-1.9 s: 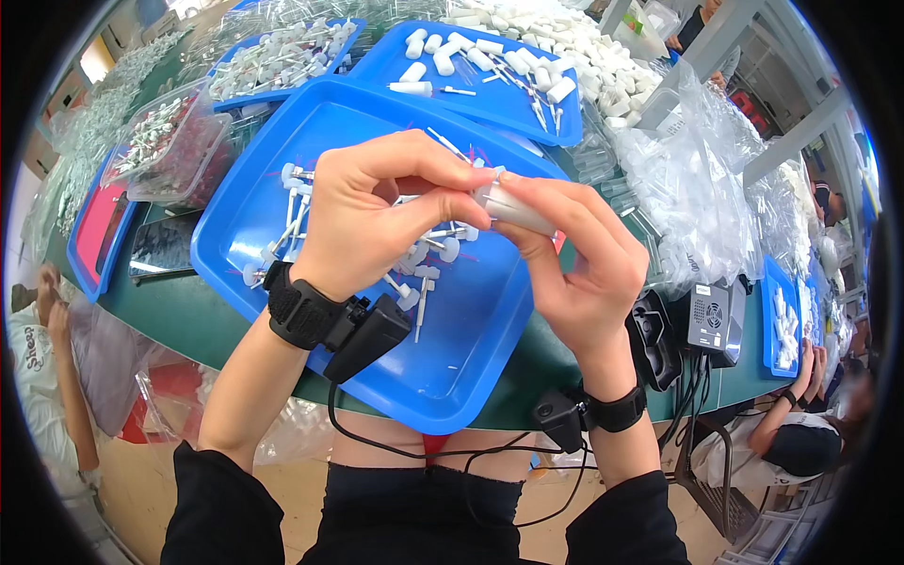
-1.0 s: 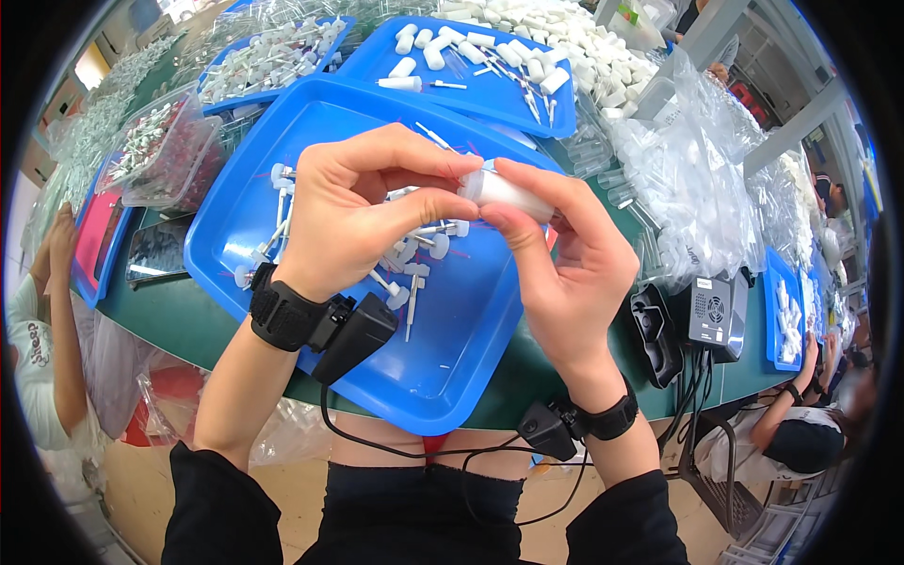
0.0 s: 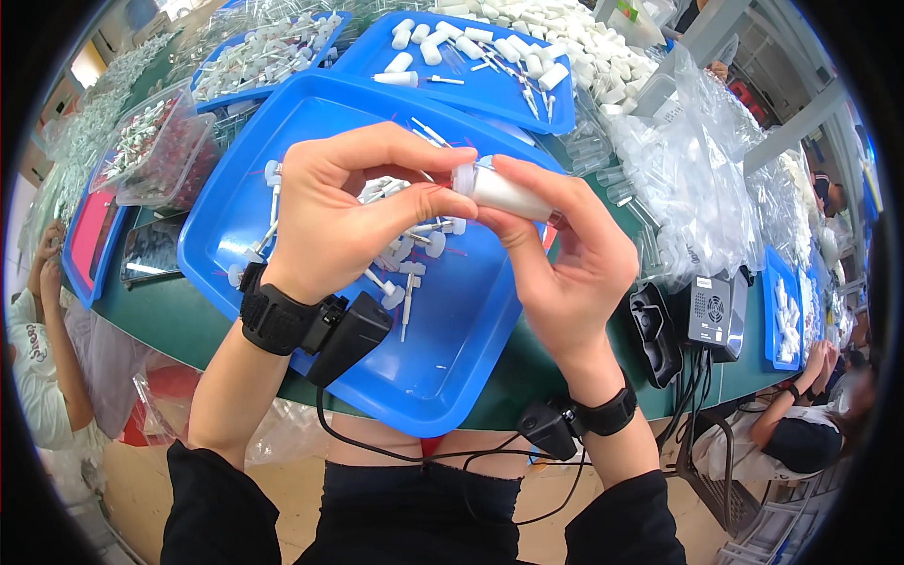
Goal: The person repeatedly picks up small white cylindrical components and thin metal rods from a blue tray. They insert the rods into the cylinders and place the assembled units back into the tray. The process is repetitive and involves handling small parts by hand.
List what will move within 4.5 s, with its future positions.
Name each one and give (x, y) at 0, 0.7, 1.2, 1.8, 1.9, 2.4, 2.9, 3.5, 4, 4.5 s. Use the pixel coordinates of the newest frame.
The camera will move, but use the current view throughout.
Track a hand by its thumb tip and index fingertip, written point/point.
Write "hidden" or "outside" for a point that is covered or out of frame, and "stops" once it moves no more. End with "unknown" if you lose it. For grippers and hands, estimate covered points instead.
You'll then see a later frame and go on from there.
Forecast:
capped clear tube with white cylinder inside: (504, 192) (514, 192) (505, 190) (504, 189) (509, 188) (484, 174) (539, 204) (544, 203) (548, 228) (511, 251)
left hand: (452, 198)/(460, 164) (455, 200)/(472, 160) (467, 206)/(482, 150) (448, 194)/(471, 155) (449, 186)/(477, 150) (459, 175)/(470, 121) (458, 164)/(479, 123) (458, 167)/(474, 129) (482, 211)/(502, 165) (494, 236)/(513, 193)
right hand: (490, 211)/(508, 164) (496, 204)/(515, 165) (503, 205)/(512, 174) (495, 209)/(515, 170) (496, 206)/(516, 168) (474, 209)/(469, 173) (575, 150)/(531, 230) (582, 153)/(547, 229) (569, 172)/(566, 258) (567, 159)/(482, 274)

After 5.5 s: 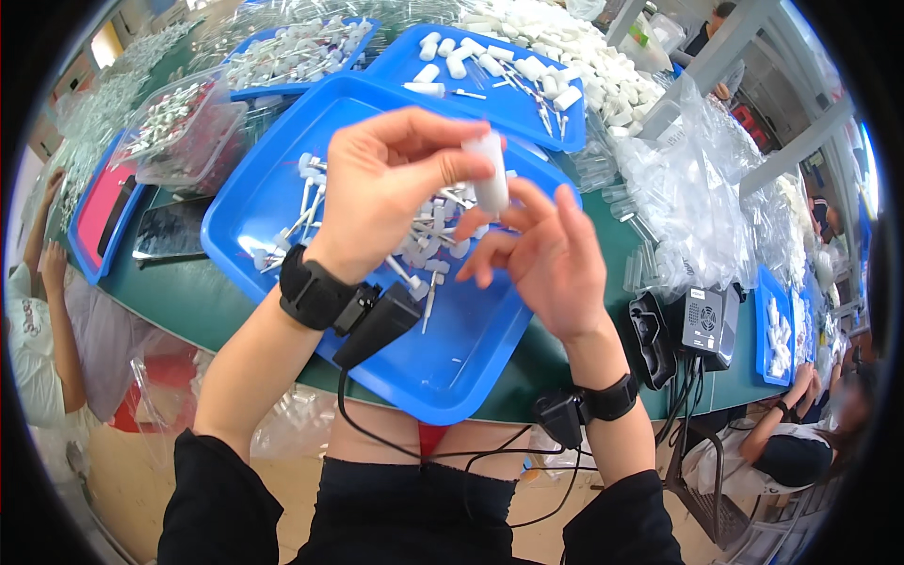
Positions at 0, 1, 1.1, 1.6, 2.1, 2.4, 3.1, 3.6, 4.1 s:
translucent cap with thin rods: (435, 275) (435, 275) (435, 275) (422, 299) (465, 276) (513, 189) (472, 124) (473, 122) (500, 176)
white cylinder: hidden hidden hidden hidden hidden hidden (602, 84) (552, 173) (570, 195)
left hand: (479, 159)/(483, 130) (267, 401)/(262, 391) (261, 414)/(261, 407) (475, 105)/(499, 118) (445, 123)/(474, 136) (481, 169)/(509, 168) (452, 128)/(471, 102) (463, 127)/(475, 97) (494, 183)/(498, 172)
right hand: (580, 178)/(481, 185) (487, 240)/(480, 226) (467, 277)/(446, 258) (446, 291)/(427, 271) (471, 295)/(471, 283) (516, 203)/(523, 180) (582, 86)/(601, 75) (544, 188)/(549, 155) (558, 187)/(561, 168)

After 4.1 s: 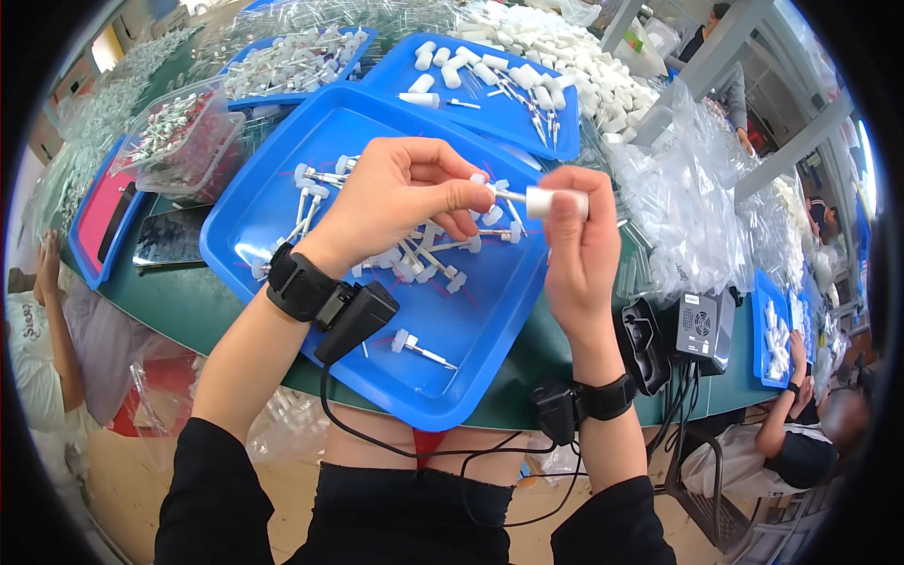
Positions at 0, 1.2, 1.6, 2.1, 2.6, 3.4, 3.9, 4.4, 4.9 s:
translucent cap with thin rods: (486, 186) (467, 217) (485, 168) (456, 166) (446, 160) (435, 145) (444, 161) (480, 185) (489, 202)
white cylinder: (555, 203) (505, 221) (514, 182) (492, 185) (478, 175) (470, 157) (476, 175) (510, 195) (519, 211)
clear plastic tube: hidden hidden hidden hidden (525, 179) (528, 196) (518, 199) (525, 202) (525, 214)
left hand: (480, 194)/(484, 182) (457, 185)/(461, 204) (499, 201)/(512, 164) (480, 194)/(491, 169) (471, 173)/(477, 160) (467, 155)/(469, 141) (471, 167)/(480, 160) (470, 188)/(485, 167) (470, 207)/(490, 189)
right hand: (543, 196)/(546, 177) (507, 239)/(506, 205) (512, 194)/(519, 184) (586, 207)/(591, 177) (529, 217)/(534, 187) (531, 218)/(532, 185) (517, 217)/(523, 178) (504, 218)/(512, 178) (499, 217)/(503, 190)

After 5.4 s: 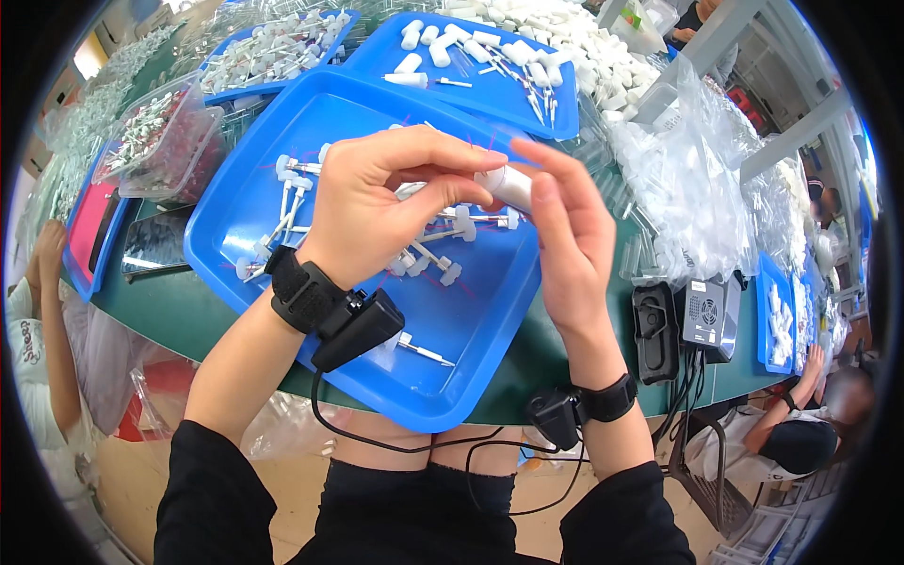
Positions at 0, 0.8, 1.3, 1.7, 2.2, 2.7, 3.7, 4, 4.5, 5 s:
translucent cap with thin rods: (490, 177) (483, 193) (491, 172) (483, 191) (498, 175) (524, 201) (515, 216) (505, 196) (449, 130) (206, 372)
white cylinder: (516, 189) (520, 203) (528, 193) (519, 204) (519, 194) (515, 225) (502, 247) (498, 236) (472, 173) (215, 380)
clear plastic tube: (520, 192) (527, 205) (533, 196) (523, 207) (522, 198) (512, 230) (501, 251) (497, 242) (473, 179) (217, 382)
left hand: (460, 182)/(488, 159) (456, 196)/(486, 177) (481, 180)/(490, 130) (463, 208)/(480, 172) (473, 192)/(492, 156) (494, 215)/(515, 182) (487, 232)/(495, 192) (489, 219)/(484, 182) (453, 173)/(450, 124) (216, 386)/(203, 375)
right hand: (531, 179)/(514, 161) (501, 211)/(507, 187) (503, 211)/(524, 167) (494, 218)/(511, 181) (504, 203)/(502, 184) (549, 174)/(492, 236) (546, 177)/(480, 253) (547, 174)/(470, 256) (582, 166)/(489, 189) (625, 157)/(595, 172)

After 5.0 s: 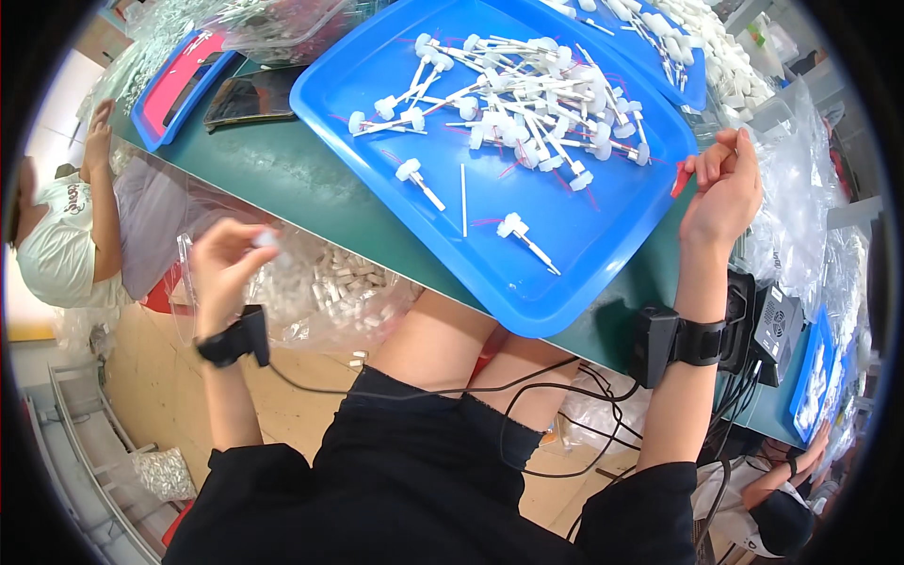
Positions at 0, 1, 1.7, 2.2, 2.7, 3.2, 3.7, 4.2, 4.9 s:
translucent cap with thin rods: (514, 227) (603, 133) (607, 65) (598, 43) (582, 15) (602, 30) (609, 54) (615, 97) (610, 100)
white cylinder: hidden hidden hidden hidden hidden (673, 77) (666, 119) (648, 124) (637, 122)
left hand: (270, 254)/(259, 240) (577, 150)/(611, 74) (591, 68)/(605, 49) (580, 49)/(594, 34) (545, 22)/(582, 10) (587, 43)/(590, 16) (594, 72)/(596, 40) (607, 96)/(596, 87) (607, 108)/(600, 95)
right hand: (743, 135)/(717, 138) (617, 172)/(618, 176) (711, 174)/(730, 173) (708, 33)/(712, 60) outside (688, 93)/(717, 119) (677, 133)/(706, 155) (654, 140)/(695, 157) (658, 143)/(698, 166)

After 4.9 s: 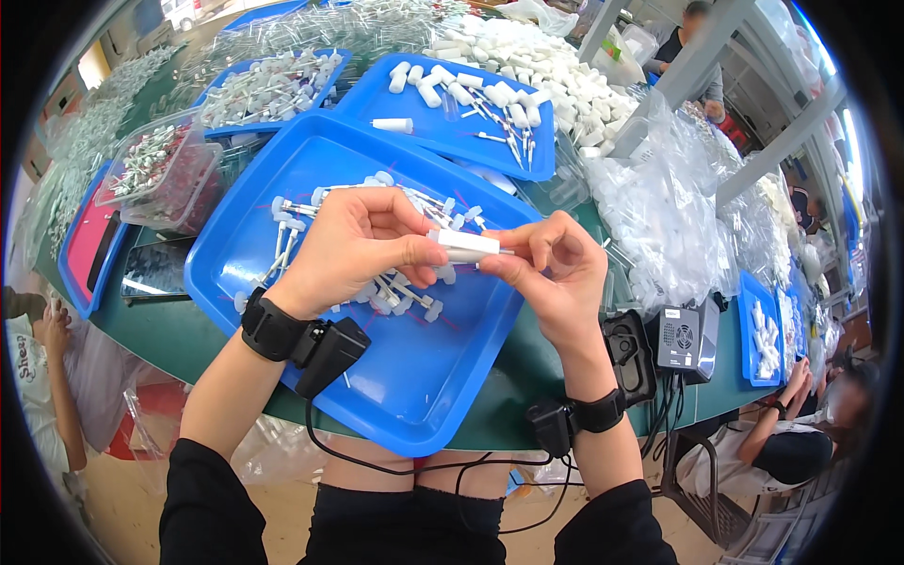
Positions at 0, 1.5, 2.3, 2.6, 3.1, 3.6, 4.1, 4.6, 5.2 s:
translucent cap with thin rods: (435, 243) (409, 218) (443, 235) (446, 236) (449, 230) (449, 238) (444, 244) (449, 242) (452, 236)
white cylinder: (469, 247) (448, 228) (477, 243) (477, 251) (481, 243) (481, 246) (476, 252) (482, 249) (485, 246)
clear plastic tube: hidden (505, 253) (501, 251) (492, 257) (490, 247) (486, 249) (481, 254) (487, 252) (490, 248)
left hand: (437, 248)/(432, 232) (444, 241)/(448, 216) (430, 247)/(443, 216) (434, 242)/(447, 218) (437, 238)/(449, 211) (437, 248)/(448, 222) (430, 253)/(443, 227) (437, 260)/(452, 223) (437, 254)/(454, 217)
right hand: (495, 258)/(539, 264) (461, 260)/(494, 240) (480, 260)/(498, 234) (473, 270)/(491, 244) (477, 267)/(490, 232) (476, 264)/(481, 231) (471, 272)/(475, 236) (475, 266)/(480, 237) (470, 259)/(483, 228)

